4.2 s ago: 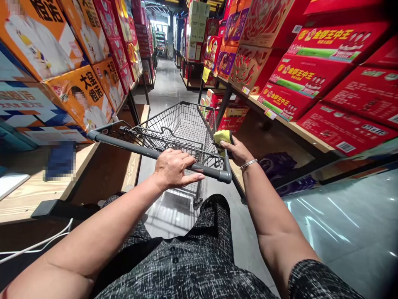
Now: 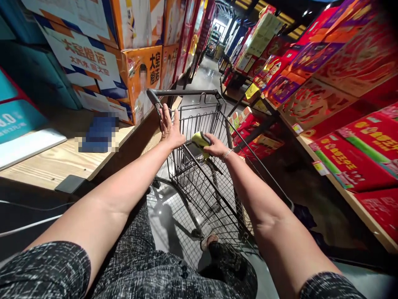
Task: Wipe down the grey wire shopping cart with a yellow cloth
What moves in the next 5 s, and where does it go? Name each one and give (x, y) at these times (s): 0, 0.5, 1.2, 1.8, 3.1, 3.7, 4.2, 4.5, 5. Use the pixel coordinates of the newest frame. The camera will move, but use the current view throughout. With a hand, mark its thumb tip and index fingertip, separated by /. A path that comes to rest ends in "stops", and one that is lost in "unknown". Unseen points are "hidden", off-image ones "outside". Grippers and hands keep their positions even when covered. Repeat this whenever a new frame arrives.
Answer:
grey wire shopping cart: (208, 170) (206, 164) (205, 159) (206, 158) (212, 158) (209, 154) (211, 161) (213, 160) (208, 159)
yellow and grey cloth: (192, 139) (186, 128) (194, 116) (200, 147) (229, 121) (204, 168) (192, 163) (181, 158) (223, 167)
left hand: (186, 135)/(177, 108) (179, 133)/(175, 107) (175, 135)/(176, 107) (177, 134)/(177, 107) (191, 134)/(199, 114) (192, 139)/(199, 129) (193, 133)/(198, 125) (197, 136)/(201, 127) (200, 143)/(203, 139)

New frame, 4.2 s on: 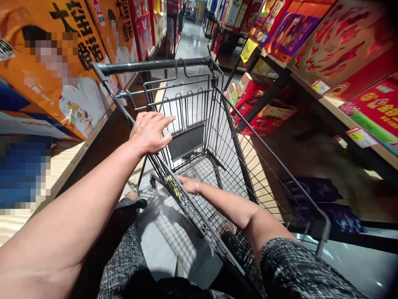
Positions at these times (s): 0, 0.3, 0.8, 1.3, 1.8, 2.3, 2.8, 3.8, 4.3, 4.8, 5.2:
grey wire shopping cart: (205, 166) (208, 166) (200, 167) (202, 168) (199, 164) (198, 166) (198, 164) (196, 164) (197, 162) (197, 162) (195, 158)
yellow and grey cloth: (186, 164) (170, 164) (225, 161) (232, 160) (202, 183) (179, 171) (187, 200) (225, 185) (197, 207) (192, 195) (220, 192)
left hand: (171, 132)/(178, 117) (177, 136)/(182, 121) (183, 147)/(188, 138) (180, 145)/(186, 137) (181, 144)/(185, 140) (179, 141)/(186, 138) (181, 141)/(185, 136) (201, 184)/(206, 169) (198, 178)/(204, 167) (194, 169)/(199, 157) (196, 167)/(199, 156)

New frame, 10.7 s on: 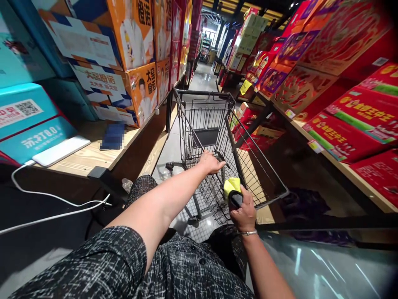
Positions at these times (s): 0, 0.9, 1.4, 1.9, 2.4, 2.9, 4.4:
grey wire shopping cart: (221, 158) (242, 169) (251, 177) (242, 178) stops
yellow and grey cloth: (233, 191) (286, 178) (231, 160) (210, 158) (209, 155) (209, 156) (199, 150)
left hand: (228, 163)/(213, 167) (222, 175)/(222, 160) (208, 166)/(212, 144) (203, 164)/(216, 142) (203, 151)/(199, 150) (193, 162)/(196, 158) (200, 158)/(207, 145)
right hand: (231, 199)/(239, 185) (285, 189)/(293, 174) (230, 164)/(236, 149) (209, 159)/(211, 151) (203, 158)/(213, 145) (210, 151)/(212, 147) (194, 165)/(193, 139)

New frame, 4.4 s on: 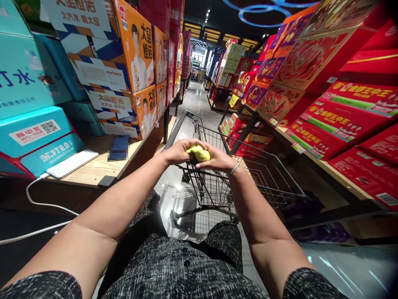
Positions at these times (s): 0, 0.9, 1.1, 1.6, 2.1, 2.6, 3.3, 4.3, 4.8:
yellow and grey cloth: (199, 154) (204, 137) (212, 134) (207, 139) (205, 136) (198, 137) (204, 143) (174, 153) (188, 164)
left hand: (200, 160)/(205, 149) (201, 163)/(202, 158) (198, 161)/(203, 153) (203, 161)/(207, 157) (203, 146)/(195, 149) (199, 145)/(195, 136) (183, 152)/(194, 152) (172, 151)/(179, 143) (169, 163)/(183, 144)
right hand: (196, 166)/(193, 145) (205, 137)/(211, 130) (209, 130)/(217, 127) (202, 135)/(206, 140) (203, 138)/(211, 133) (199, 135)/(206, 132) (199, 142)/(207, 139) (175, 161)/(164, 156) (194, 170)/(185, 165)

